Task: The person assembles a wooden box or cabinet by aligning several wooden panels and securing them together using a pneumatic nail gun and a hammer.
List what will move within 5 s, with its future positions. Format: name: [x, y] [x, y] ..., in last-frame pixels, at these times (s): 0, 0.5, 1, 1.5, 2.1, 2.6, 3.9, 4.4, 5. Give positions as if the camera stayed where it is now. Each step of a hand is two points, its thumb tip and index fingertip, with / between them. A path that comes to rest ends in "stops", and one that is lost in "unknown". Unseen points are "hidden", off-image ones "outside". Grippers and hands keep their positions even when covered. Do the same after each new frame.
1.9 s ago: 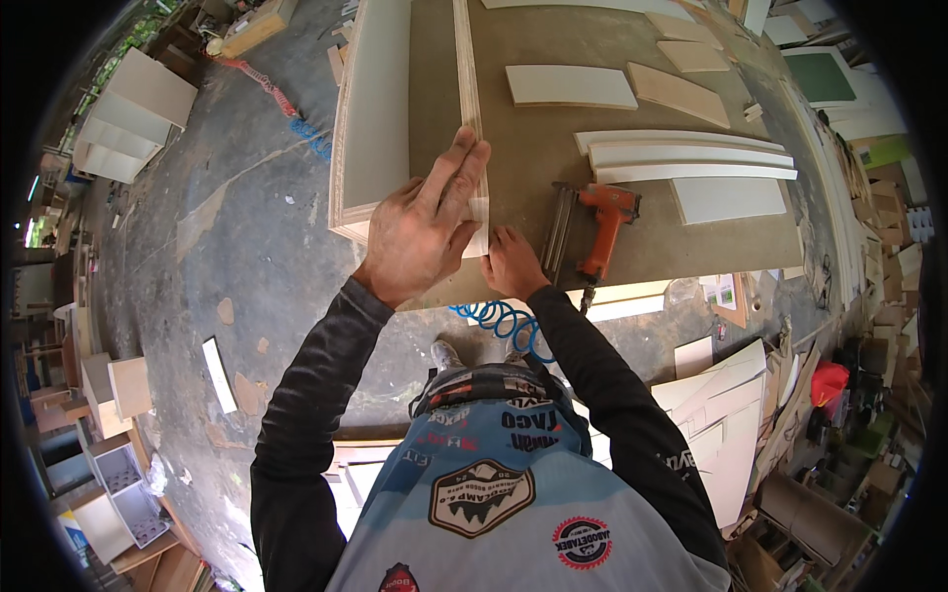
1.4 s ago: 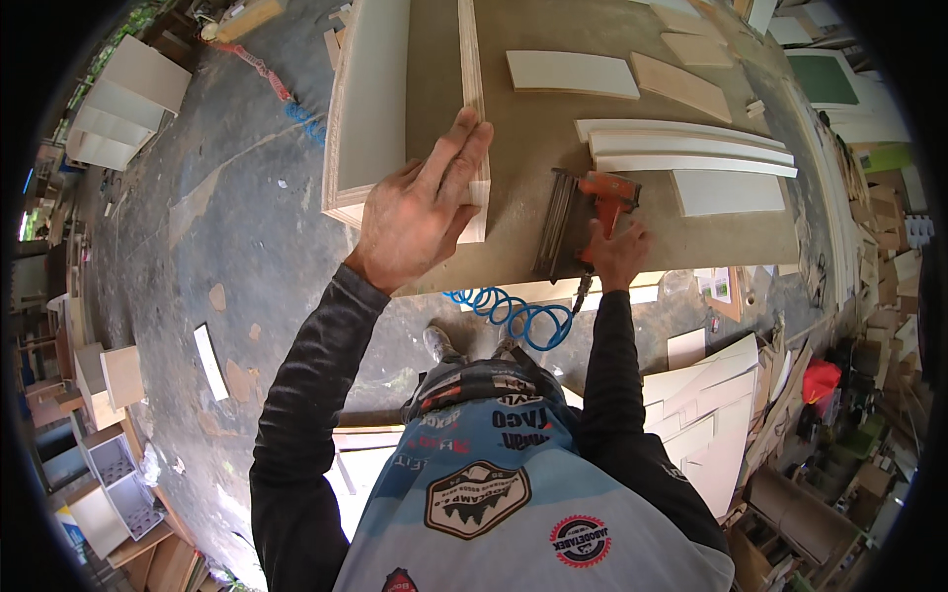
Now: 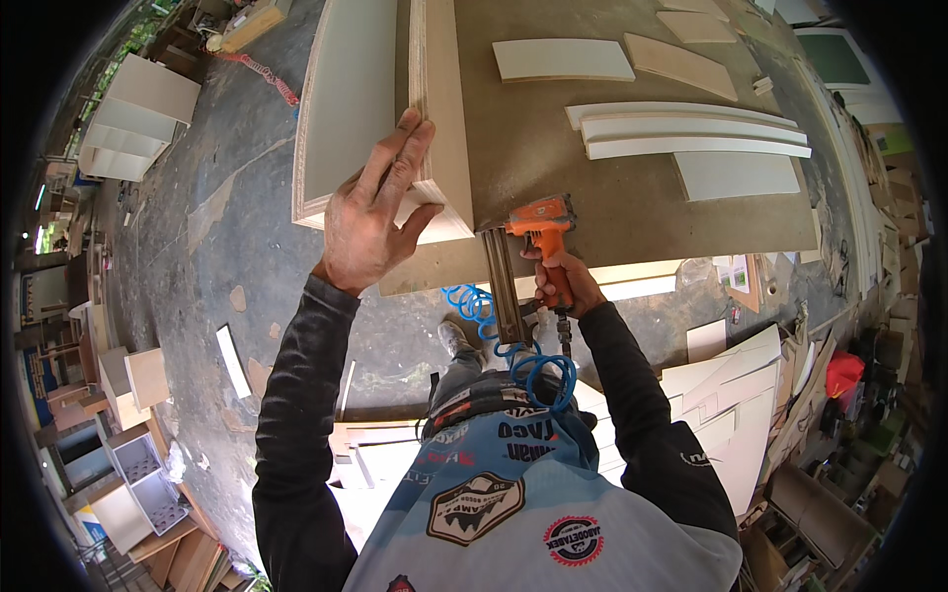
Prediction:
orange pneumatic nail gun: [541, 234] [543, 234] [543, 234] [558, 236] [580, 242] [589, 290] [584, 266] [586, 257] [569, 237]
left hand: [428, 209]/[434, 123] [428, 208]/[433, 124] [430, 209]/[433, 125] [428, 205]/[431, 122] [435, 189]/[431, 120] [437, 186]/[431, 119] [438, 191]/[428, 122] [418, 201]/[430, 124] [428, 208]/[423, 116]
right hand: [550, 261]/[527, 255] [550, 262]/[527, 257] [549, 261]/[524, 256] [564, 258]/[540, 247] [581, 254]/[553, 231] [594, 257]/[554, 227] [583, 244]/[541, 220] [578, 246]/[539, 222] [561, 256]/[527, 240]

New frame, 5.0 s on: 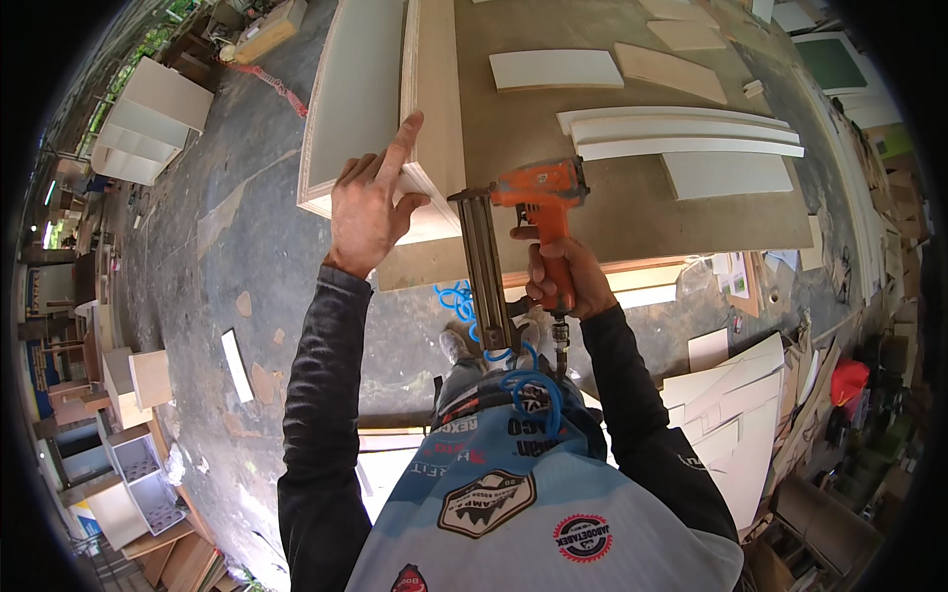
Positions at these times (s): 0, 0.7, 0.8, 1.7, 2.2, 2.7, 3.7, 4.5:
orange pneumatic nail gun: [536, 204] [536, 200] [536, 200] [536, 206] [533, 220] [532, 218] [532, 225] [526, 227]
right hand: [549, 248]/[517, 236] [548, 245]/[517, 232] [547, 246]/[517, 233] [545, 249]/[516, 236] [538, 255]/[512, 246] [537, 254]/[513, 245] stops

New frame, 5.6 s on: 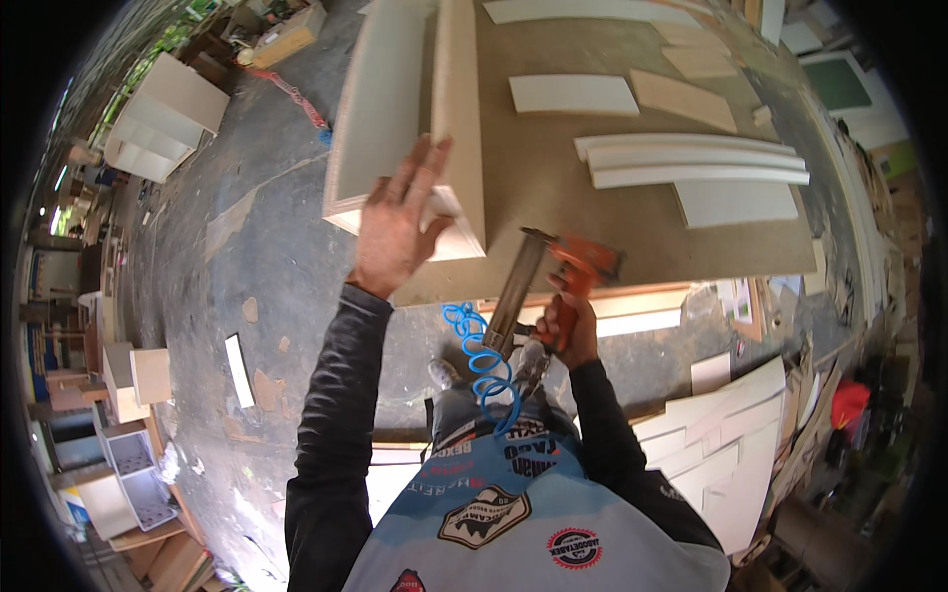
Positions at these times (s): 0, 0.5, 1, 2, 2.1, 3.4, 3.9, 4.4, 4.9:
orange pneumatic nail gun: [570, 277] [555, 336] [337, 232] [371, 131] [374, 129] [375, 193] hidden hidden hidden
left hand: [447, 224]/[443, 143] [311, 305]/[296, 283] [309, 326]/[309, 315] [303, 169]/[307, 171] [305, 159]/[309, 161] [530, 3]/[537, 5] [550, 36]/[570, 33] [573, 45]/[590, 43] [543, 141]/[570, 157]
right hand: [567, 295]/[549, 280] [523, 364]/[529, 298] [324, 264]/[329, 257] [360, 149]/[379, 147] [362, 148]/[380, 147] [358, 177]/[352, 188] [343, 166]/[340, 172] [339, 151]/[333, 155] [320, 128]/[310, 134]

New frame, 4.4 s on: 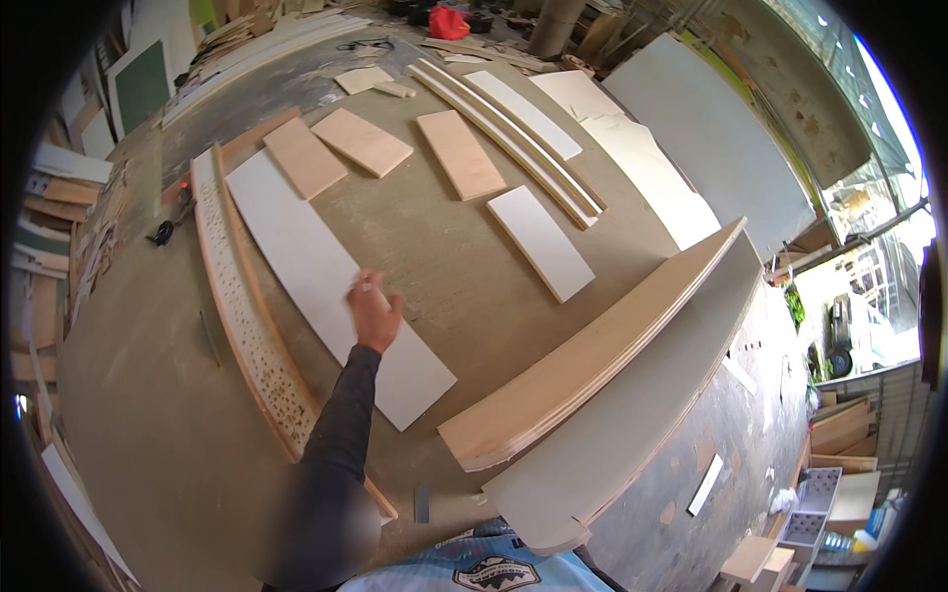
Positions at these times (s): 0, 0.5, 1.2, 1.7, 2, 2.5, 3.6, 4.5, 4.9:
orange pneumatic nail gun: hidden hidden hidden hidden [559, 520] [545, 480] hidden [532, 477] [527, 481]
short plywood panel with one white face: [459, 154] [459, 154] [442, 169] [414, 203] [401, 204] [397, 475] [460, 446] [473, 486] [494, 519]
left hand: [400, 299]/[384, 280] [560, 280]/[559, 254] [439, 227]/[438, 204] [429, 228]/[383, 195] [406, 249]/[347, 208] [429, 488]/[430, 460] [481, 477]/[425, 424] [496, 499]/[436, 471] [453, 501]/[480, 485]
right hand: [561, 523]/[564, 528] [553, 561]/[560, 567] [549, 545]/[555, 551] [547, 546]/[553, 548] [546, 534]/[550, 538] [537, 505]/[542, 507] unknown

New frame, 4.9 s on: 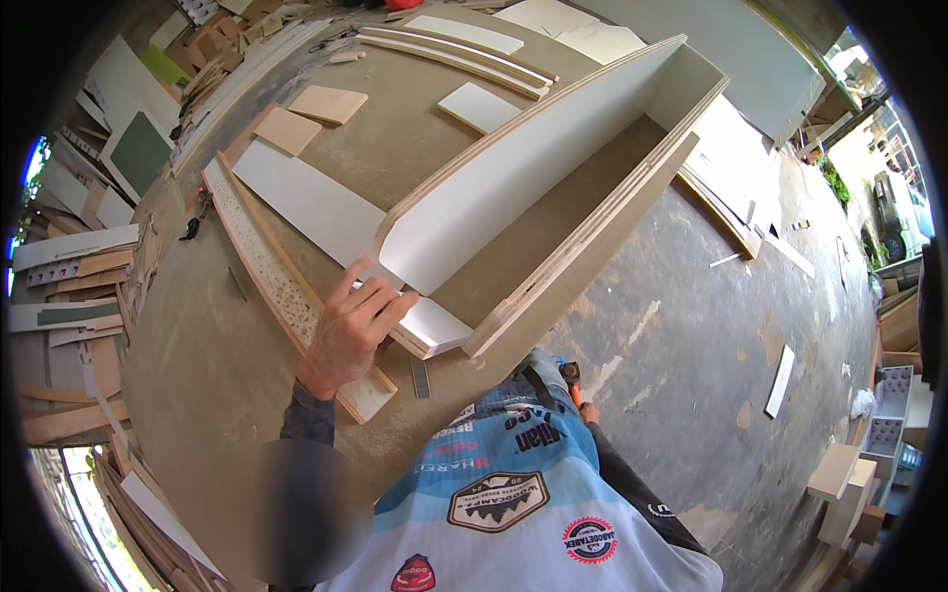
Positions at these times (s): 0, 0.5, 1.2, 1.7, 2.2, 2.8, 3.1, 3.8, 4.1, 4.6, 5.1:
orange pneumatic nail gun: [572, 380] [569, 378] [578, 373] [587, 387] hidden hidden hidden hidden [599, 412] [577, 374] [581, 376]
short plywood panel with one white face: [419, 318] [479, 280] [468, 287] [210, 296] [358, 235] [374, 223] stops
short plywood panel with one white face: [327, 104] [327, 104] [327, 104] [327, 104] [327, 104] [327, 104] [340, 104] [355, 134] [281, 142] [328, 342] [436, 306]
left hand: [396, 320]/[415, 296] [472, 268]/[478, 263] [447, 276]/[452, 266] [170, 346]/[150, 326] [321, 278]/[319, 281] [364, 129]/[346, 115] [358, 146]/[358, 126] [378, 139]/[334, 140] [293, 167]/[277, 144] [396, 370]/[344, 305] [465, 348]/[442, 294]
right hand: [563, 405]/[576, 408] [563, 402]/[574, 403] [578, 400]/[584, 405] [581, 397]/[586, 404] [588, 388]/[597, 396] [607, 388]/[614, 397] [599, 409]/[606, 418] [597, 426]/[604, 431] [589, 417]/[596, 421] [573, 399]/[583, 400] [574, 402]/[584, 403]

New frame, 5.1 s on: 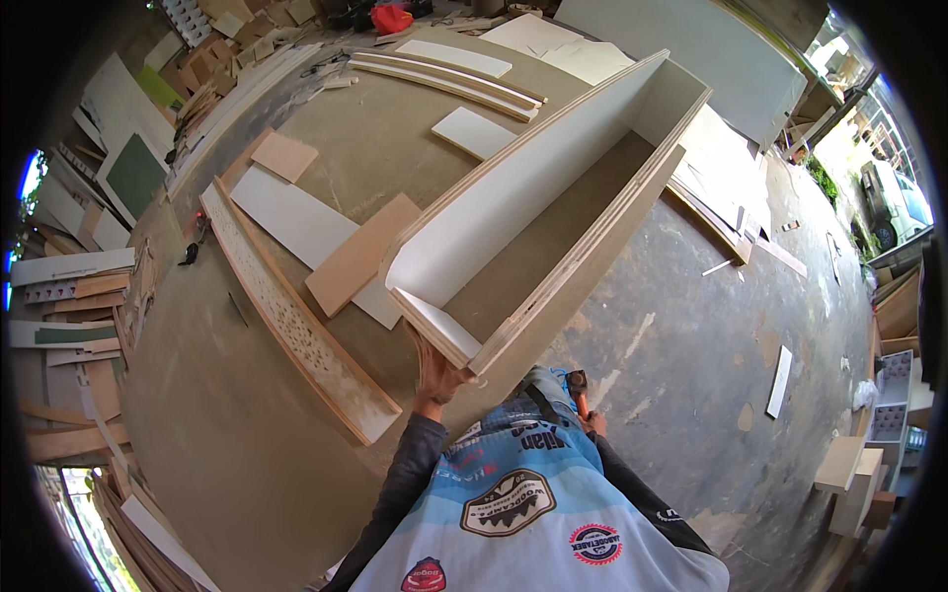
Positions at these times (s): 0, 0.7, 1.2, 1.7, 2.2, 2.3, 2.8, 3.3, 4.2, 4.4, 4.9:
orange pneumatic nail gun: [578, 391] [583, 387] [614, 398] [681, 380] [691, 379] [692, 384] [695, 396] [690, 383] [685, 395] [684, 402] [682, 406]
short plywood panel with one white face: [436, 329] [478, 304] [466, 302] [421, 255] [427, 249] [427, 248] [438, 252] stops
left hand: [464, 368]/[439, 317] [471, 319]/[499, 275] [492, 320]/[500, 306] [505, 322]/[520, 314] [507, 331]/[530, 321] [507, 330]/[529, 321] [508, 335]/[534, 327] stops
right hand: [572, 416]/[582, 417] [577, 415]/[587, 416] [606, 423]/[610, 424] [656, 412]/[660, 403] [662, 417]/[652, 396] [666, 420]/[657, 399] [677, 425]/[669, 412] [673, 412]/[665, 400] [664, 427]/[658, 414] [664, 433]/[657, 420] [661, 440]/[655, 426]

